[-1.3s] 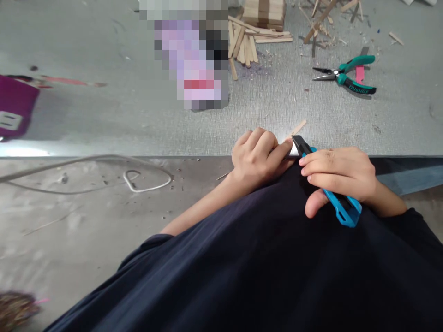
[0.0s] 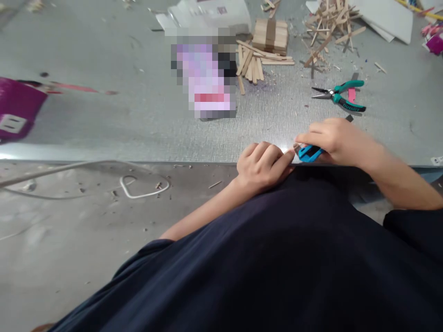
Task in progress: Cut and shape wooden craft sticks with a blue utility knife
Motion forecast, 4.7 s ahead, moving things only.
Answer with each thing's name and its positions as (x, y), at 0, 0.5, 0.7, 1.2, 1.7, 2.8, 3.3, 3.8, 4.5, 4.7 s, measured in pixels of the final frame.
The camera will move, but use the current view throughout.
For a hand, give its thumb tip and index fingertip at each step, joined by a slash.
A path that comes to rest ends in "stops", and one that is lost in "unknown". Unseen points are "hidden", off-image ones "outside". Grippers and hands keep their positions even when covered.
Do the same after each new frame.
blue utility knife: (317, 146) (310, 143) (311, 146) (321, 130) (331, 120) (310, 124) stops
slotted wooden craft stick: (295, 149) (294, 155) (294, 152) (300, 128) (293, 118) outside outside outside (274, 16) (299, 54)
wooden craft stick: hidden hidden hidden hidden hidden hidden hidden (263, 54) (308, 60) (316, 64)
left hand: (297, 167)/(294, 155) (298, 163)/(291, 156) (300, 169)/(291, 148) (300, 131)/(295, 151) (295, 125)/(294, 144) (313, 32)/(299, 58) outside/(237, 11) outside (276, 38)/(281, 54) (293, 72)/(294, 86)
right hand: (304, 152)/(297, 145) (307, 143)/(297, 145) (300, 143)/(298, 142) (307, 123)/(303, 122) (315, 121)/(315, 118) (317, 123)/(301, 125) (285, 70)/(278, 72) (267, 73)/(268, 64) (305, 63)/(313, 70) (304, 81)/(315, 88)

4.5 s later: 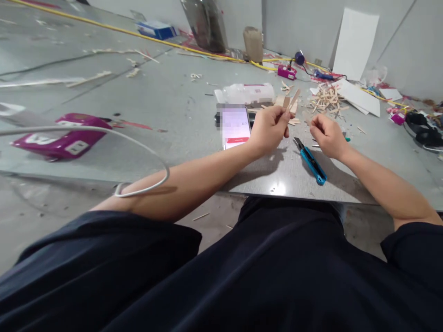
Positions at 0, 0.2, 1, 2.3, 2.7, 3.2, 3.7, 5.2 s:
slotted wooden craft stick: (291, 103) (305, 121) (312, 129) (311, 128) (310, 129) (309, 129) (311, 136) (309, 135)
wooden craft stick: (311, 125) (316, 128) (307, 136) (312, 136) (317, 141) (312, 140) (314, 146) (309, 138)
left hand: (291, 113)/(293, 121) (300, 131)/(300, 139) (301, 142)/(300, 147) (309, 136)/(300, 139) (309, 137)/(298, 140) (306, 136)/(299, 139) (310, 143)/(301, 145) (308, 139)/(303, 134)
right hand: (309, 126)/(313, 130) (308, 138)/(315, 141) (304, 135)/(307, 142) (313, 144)/(319, 147) (310, 143)/(322, 151) (308, 142)/(322, 152) (308, 135)/(320, 154) (305, 143)/(308, 138)

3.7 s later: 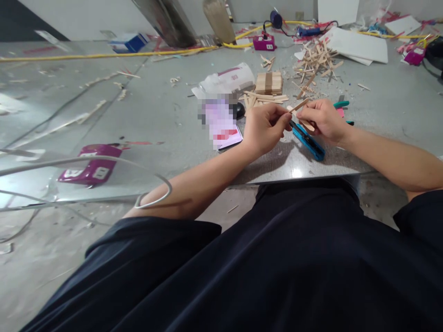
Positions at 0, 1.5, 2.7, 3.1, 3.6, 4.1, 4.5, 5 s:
slotted wooden craft stick: (296, 107) (290, 106) (287, 159) (285, 144) (284, 144) stops
wooden craft stick: (300, 118) (296, 110) (300, 97) (292, 136) (294, 123) (303, 100) (294, 114) (292, 117)
left hand: (297, 115)/(290, 121) (289, 110)/(286, 107) (285, 154)/(281, 153) (281, 147)/(271, 144) (280, 127)/(272, 127) (279, 146)/(274, 143) (297, 132)/(288, 130) (295, 119)/(288, 117)
right hand: (288, 105)/(311, 126) (293, 117)/(296, 111) (300, 109)/(306, 111) (296, 141)/(300, 139) (300, 127)/(308, 133) (298, 99)/(308, 110) (296, 118)/(302, 124) (292, 126)/(298, 130)

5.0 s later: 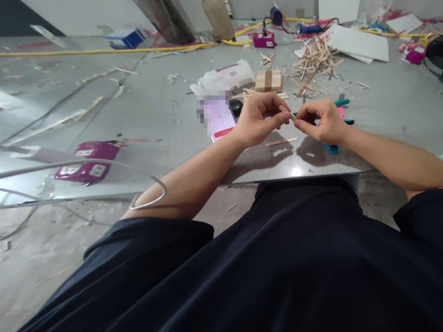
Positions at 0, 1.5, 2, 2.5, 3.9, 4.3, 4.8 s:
blue utility knife: (321, 136) (317, 132) (316, 120) (315, 108) (316, 116) (327, 95) (325, 96)
wooden craft stick: (292, 115) (295, 89) (406, 21) (387, 123) (300, 105) (308, 113) (307, 115)
left hand: (295, 118)/(287, 115) (294, 103)/(288, 107) (390, 60)/(378, 72) (384, 136)/(364, 139) (305, 116)/(300, 125) (312, 125)/(307, 130) (313, 126)/(306, 131)
right hand: (292, 124)/(298, 128) (303, 129)/(310, 126) unknown

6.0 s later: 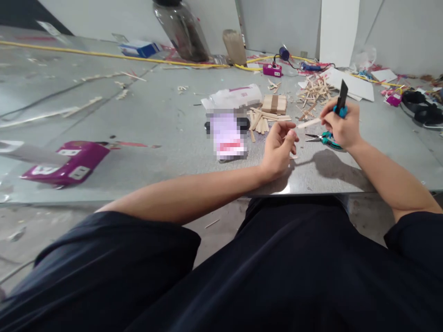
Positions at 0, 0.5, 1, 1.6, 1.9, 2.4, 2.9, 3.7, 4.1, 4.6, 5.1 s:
blue utility knife: (340, 109) (336, 121) (332, 134) (318, 154) (319, 154) (320, 154) (320, 152) (337, 125) (335, 127) (337, 150) (337, 157)
left hand: (297, 128)/(295, 129) (304, 138)/(302, 138) (260, 111)/(260, 108) (262, 124)/(261, 117) (268, 131)/(258, 127) (263, 134)/(255, 129) unknown

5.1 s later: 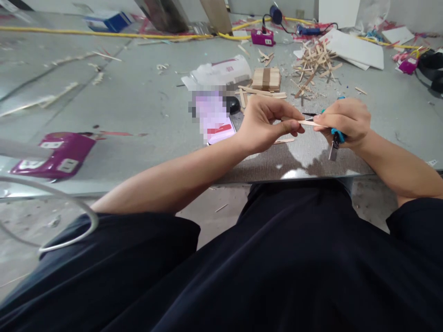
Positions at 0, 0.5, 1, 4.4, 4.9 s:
blue utility knife: (337, 136) (335, 132) (334, 131) hidden (360, 162)
wooden craft stick: (309, 123) (308, 121) (291, 167) (299, 161) (299, 161)
left hand: (307, 127)/(301, 124) (307, 116)/(298, 122) (282, 167)/(285, 165) (207, 183)/(201, 189) (275, 182)/(275, 173)
right hand: (315, 134)/(308, 126) (312, 129)/(308, 123) (321, 141)/(331, 119) unknown

